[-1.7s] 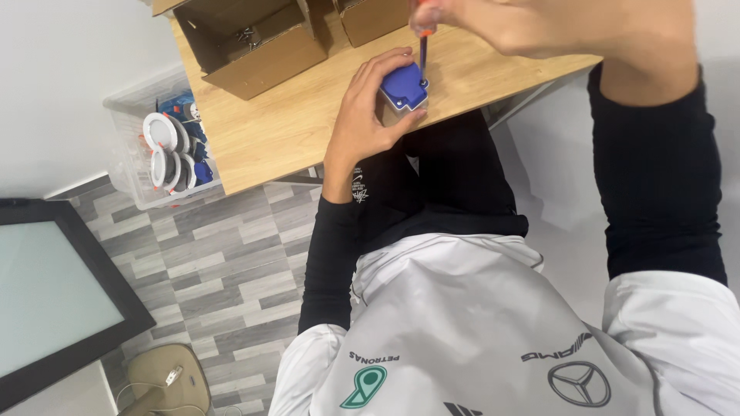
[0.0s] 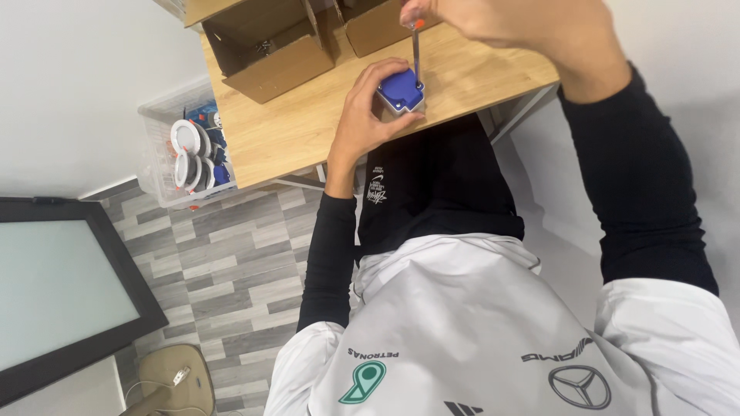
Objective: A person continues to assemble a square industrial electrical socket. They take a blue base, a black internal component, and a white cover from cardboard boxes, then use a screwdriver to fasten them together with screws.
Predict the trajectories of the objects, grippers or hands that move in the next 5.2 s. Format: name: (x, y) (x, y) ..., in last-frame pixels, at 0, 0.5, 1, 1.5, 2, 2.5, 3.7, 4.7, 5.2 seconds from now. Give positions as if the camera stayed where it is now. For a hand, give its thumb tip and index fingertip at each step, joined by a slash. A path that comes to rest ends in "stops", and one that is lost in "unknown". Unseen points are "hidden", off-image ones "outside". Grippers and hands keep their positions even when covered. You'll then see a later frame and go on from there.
blue and white industrial socket: (401, 92) (400, 88) (395, 89) (396, 76) (399, 86) (412, 74) (412, 83) stops
orange-handled screwdriver: hidden hidden hidden (435, 63) (427, 56) (420, 58) stops
left hand: (426, 117)/(406, 67) (424, 115)/(401, 63) (417, 109)/(387, 64) (406, 108)/(378, 70) (402, 112)/(374, 71) (404, 103)/(397, 66) (411, 109)/(399, 61) stops

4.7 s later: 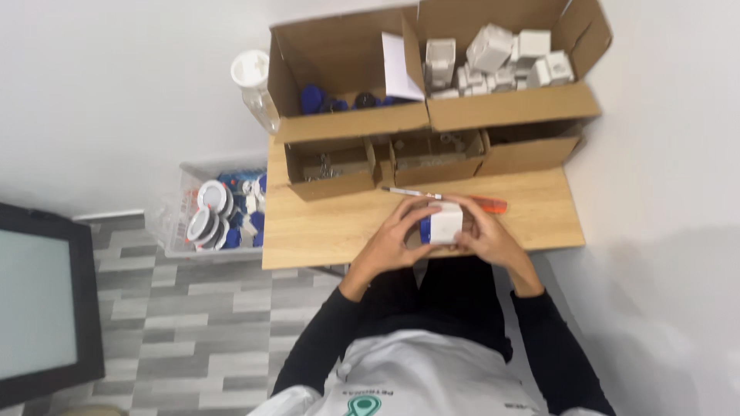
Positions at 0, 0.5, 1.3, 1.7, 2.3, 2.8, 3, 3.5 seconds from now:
blue and white industrial socket: (442, 224) (441, 226) (444, 218) (437, 222) (424, 228) (286, 238) (194, 229) (224, 228)
left hand: (439, 248)/(441, 207) (442, 246)/(438, 205) (440, 238)/(442, 209) (442, 245)/(443, 204) (431, 247)/(422, 207) (285, 255)/(274, 222) (218, 239)/(171, 226) (225, 226)/(217, 232)
right hand: (450, 234)/(446, 195) (451, 249)/(448, 194) (461, 226)/(447, 195) (446, 249)/(444, 212) (453, 242)/(447, 204) (446, 240)/(437, 222) stops

